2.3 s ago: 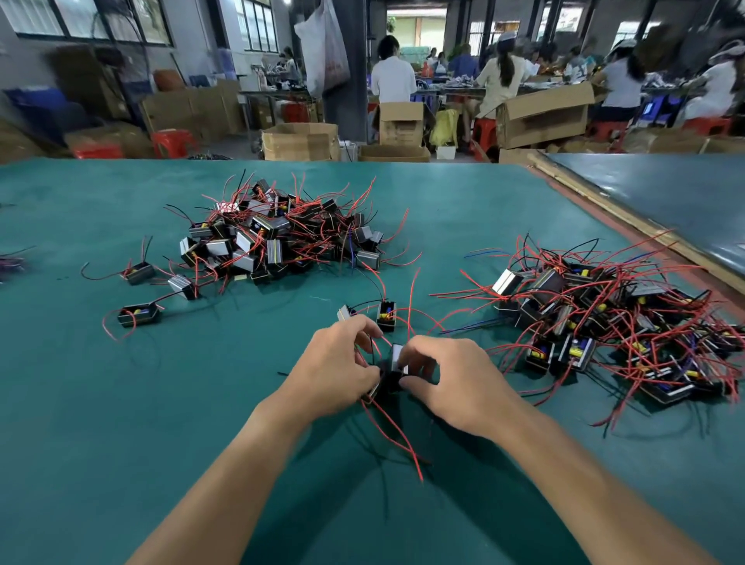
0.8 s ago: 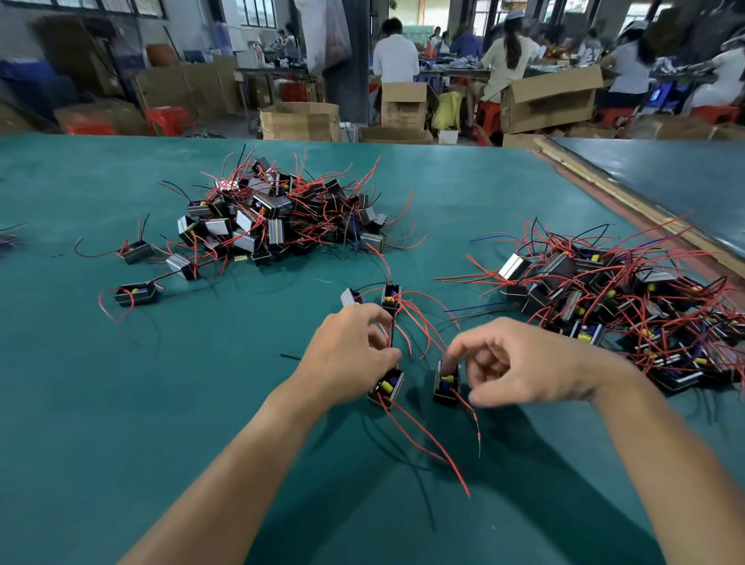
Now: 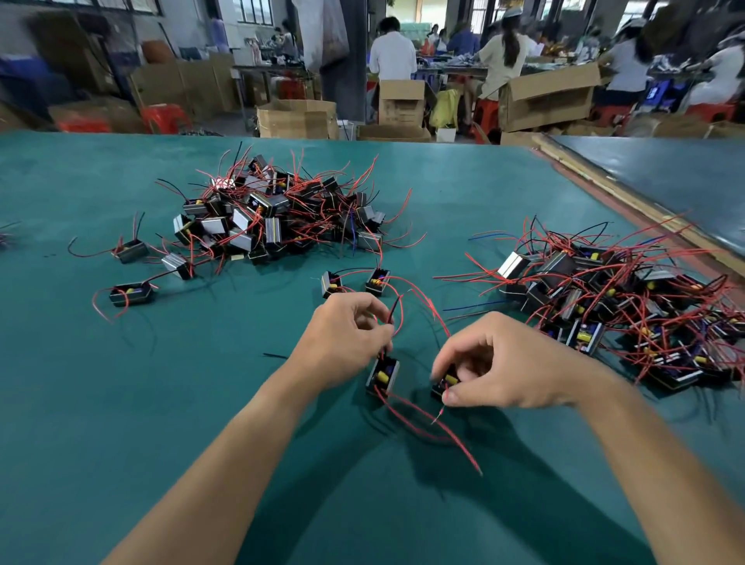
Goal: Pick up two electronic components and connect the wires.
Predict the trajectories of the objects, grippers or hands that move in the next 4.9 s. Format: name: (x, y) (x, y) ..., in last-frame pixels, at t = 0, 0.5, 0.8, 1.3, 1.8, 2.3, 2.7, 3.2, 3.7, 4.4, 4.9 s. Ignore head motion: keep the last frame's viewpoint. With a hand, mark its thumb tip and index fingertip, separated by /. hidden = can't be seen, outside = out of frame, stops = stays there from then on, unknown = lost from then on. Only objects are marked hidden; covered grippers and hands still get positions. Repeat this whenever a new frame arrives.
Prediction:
black electronic module with red and black wires: (383, 376) (386, 415) (383, 416) (381, 415) (383, 416) (383, 415) (381, 423) (380, 418) (380, 419) (375, 416) (377, 412)
left hand: (387, 330)/(390, 331) (416, 336)/(413, 348) (391, 342)/(408, 334) (416, 351)/(425, 348) (424, 366)/(430, 357) (420, 360)/(421, 358) (416, 363)/(419, 362) (411, 336)/(416, 348) (412, 329)/(422, 338) (403, 333)/(411, 333) (408, 330)/(411, 326)
right hand: (441, 398)/(436, 388) (427, 361)/(439, 369) (433, 355)/(430, 354) (443, 380)/(426, 363) (428, 385)/(436, 380) (424, 377)/(435, 375) (430, 339)/(460, 345) (416, 368)/(422, 366) (424, 353)/(419, 358) (411, 359)/(405, 348) (416, 352)/(425, 370)

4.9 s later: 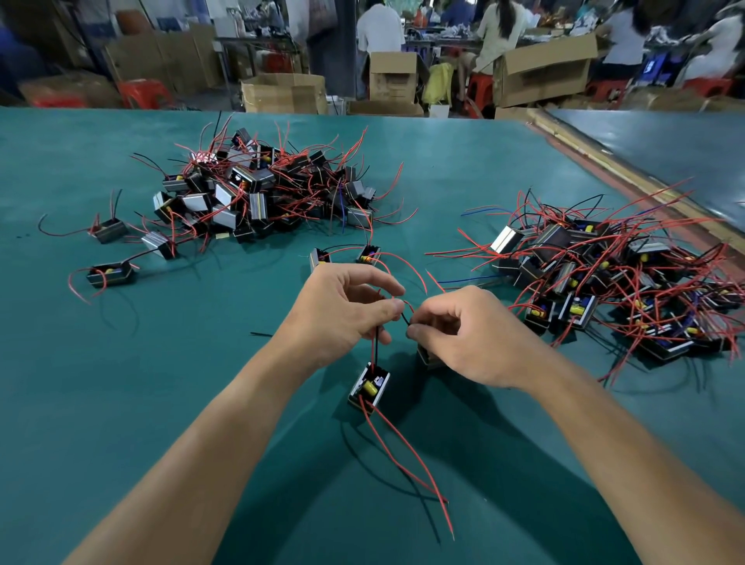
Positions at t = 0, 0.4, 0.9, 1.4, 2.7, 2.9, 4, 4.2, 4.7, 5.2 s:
black electronic module with red and black wires: (430, 355) (430, 355) (433, 356) (429, 351) (437, 357) (437, 357) (435, 367) stops
left hand: (399, 304)/(402, 300) (399, 304)/(402, 304) (389, 294)/(406, 298) (396, 300)/(405, 306) (414, 318)/(418, 325) (410, 322)/(417, 326) (415, 319)/(422, 327) stops
right hand: (407, 327)/(417, 344) (407, 328)/(420, 345) (412, 322)/(415, 338) (412, 317)/(413, 331) (425, 312)/(417, 318) (422, 320)/(421, 322) (420, 308)/(425, 329) (423, 310)/(423, 320) (429, 299)/(433, 308) (423, 320)/(429, 324)

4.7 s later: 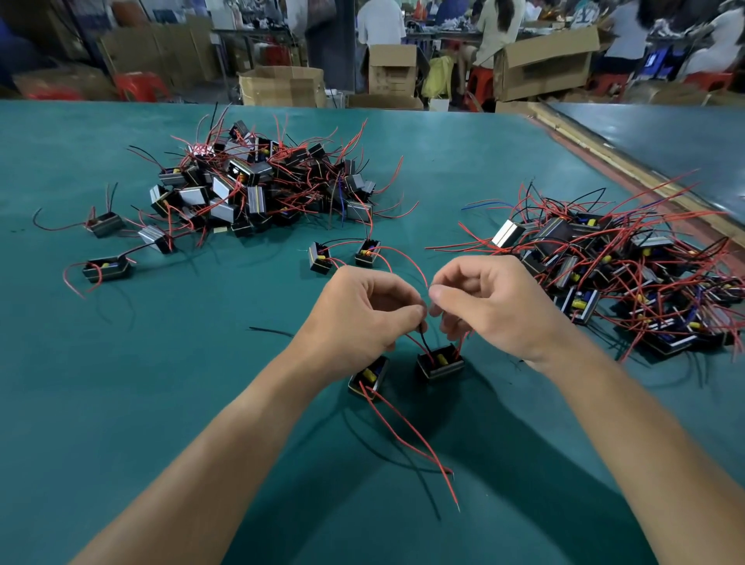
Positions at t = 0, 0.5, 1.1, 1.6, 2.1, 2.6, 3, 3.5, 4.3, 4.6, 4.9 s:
black electronic module with red and black wires: (368, 376) (366, 378) (367, 378) (365, 381) (370, 385) (365, 379) (368, 373) (369, 375) (382, 400) (361, 384) (364, 373)
black electronic module with red and black wires: (440, 362) (440, 364) (439, 364) (438, 364) (439, 364) (438, 365) (441, 371) (435, 373) (461, 363) (476, 365) (472, 365)
left hand: (417, 311)/(425, 320) (417, 312)/(424, 322) (414, 309)/(420, 321) (416, 315)/(424, 324) (423, 314)/(429, 324) (413, 311)/(420, 325) (413, 303)/(418, 316) (414, 328)/(397, 307) (393, 362)/(405, 337) (356, 349)/(402, 342) (386, 307)/(408, 316)
right hand: (430, 293)/(434, 302) (424, 314)/(430, 319) (424, 301)/(427, 322) (425, 305)/(430, 317) (423, 306)/(439, 334) (423, 306)/(428, 320) (425, 301)/(425, 312) (416, 325)/(407, 326) (438, 305)/(434, 320) (457, 304)/(445, 320) (435, 299)/(430, 319)

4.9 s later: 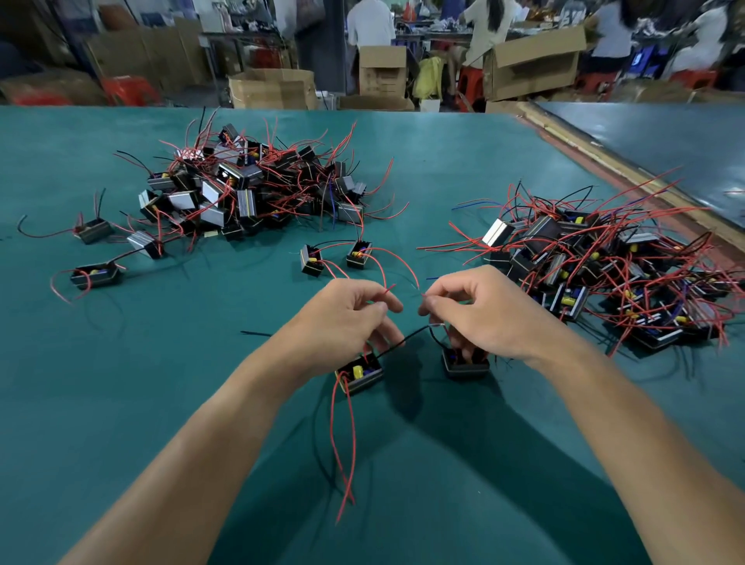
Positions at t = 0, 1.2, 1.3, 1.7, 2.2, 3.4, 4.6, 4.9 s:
left hand: (379, 306)/(401, 315) (398, 301)/(407, 302) (397, 301)/(406, 301) (404, 296)/(408, 306) (403, 296)/(404, 311) (404, 296)/(402, 305) (410, 310)/(413, 318) (411, 308)/(414, 315)
right hand: (428, 298)/(423, 317) (413, 309)/(412, 310) (415, 307)/(412, 307) (411, 303)/(412, 315) (402, 311)/(407, 324) (411, 295)/(408, 290) (419, 302)/(406, 292) (420, 305)/(428, 320)

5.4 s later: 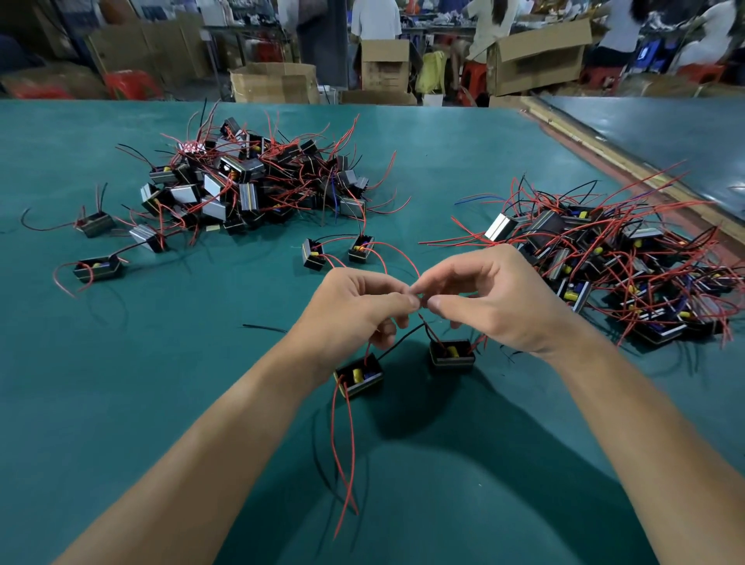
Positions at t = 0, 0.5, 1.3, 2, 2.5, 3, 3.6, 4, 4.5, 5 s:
black electronic module with red and black wires: (452, 355) (442, 362) (443, 363) (445, 362) (448, 364) (441, 361) (442, 362) (433, 354) (438, 347) hidden
left hand: (414, 304)/(417, 312) (421, 321)/(421, 327) (419, 322)/(419, 331) (418, 311)/(418, 320) (425, 307)/(427, 322) (412, 305)/(413, 318) (423, 305)/(423, 318) (402, 282)/(405, 301) (405, 282)/(406, 293) (399, 274)/(400, 286)
right hand: (426, 302)/(409, 298) (421, 321)/(414, 307) (421, 320)/(423, 314) (421, 298)/(424, 306) (428, 307)/(443, 325) (422, 309)/(420, 308) (427, 297)/(435, 312) (415, 346)/(398, 318) (413, 340)/(409, 335) (387, 344)/(404, 355)

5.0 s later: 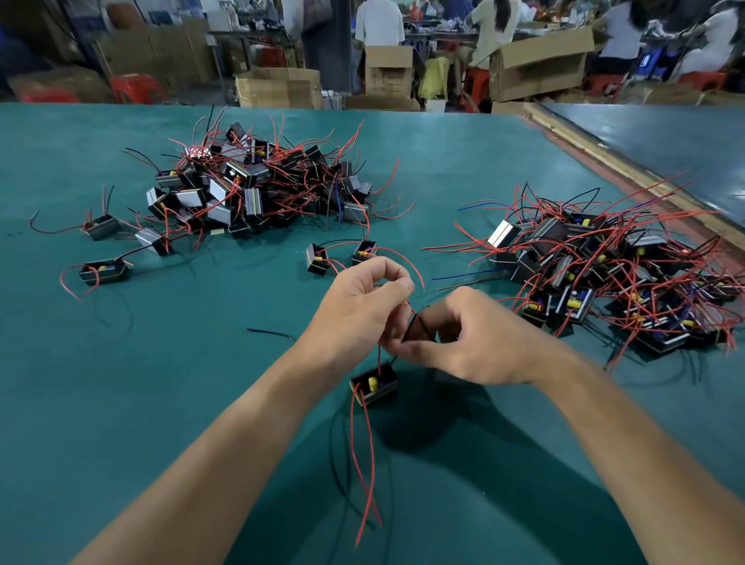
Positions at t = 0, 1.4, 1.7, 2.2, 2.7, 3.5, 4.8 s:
black electronic module with red and black wires: (317, 259) (317, 259) (352, 261) (365, 303) (358, 325) hidden hidden
black electronic module with red and black wires: (364, 253) (364, 253) (364, 253) (377, 253) (374, 254) (428, 297) (446, 354)
left hand: (404, 282)/(405, 293) (382, 303)/(368, 279) (389, 303)/(377, 309) (378, 296)/(351, 280) (341, 295)/(350, 305) (337, 280)/(352, 283) (389, 315)/(381, 318)
right hand: (390, 352)/(408, 363) (449, 284)/(451, 318) (436, 295)/(432, 308) (421, 295)/(414, 269) (414, 296)/(402, 284) (470, 272)/(493, 296) (434, 312)/(434, 295)

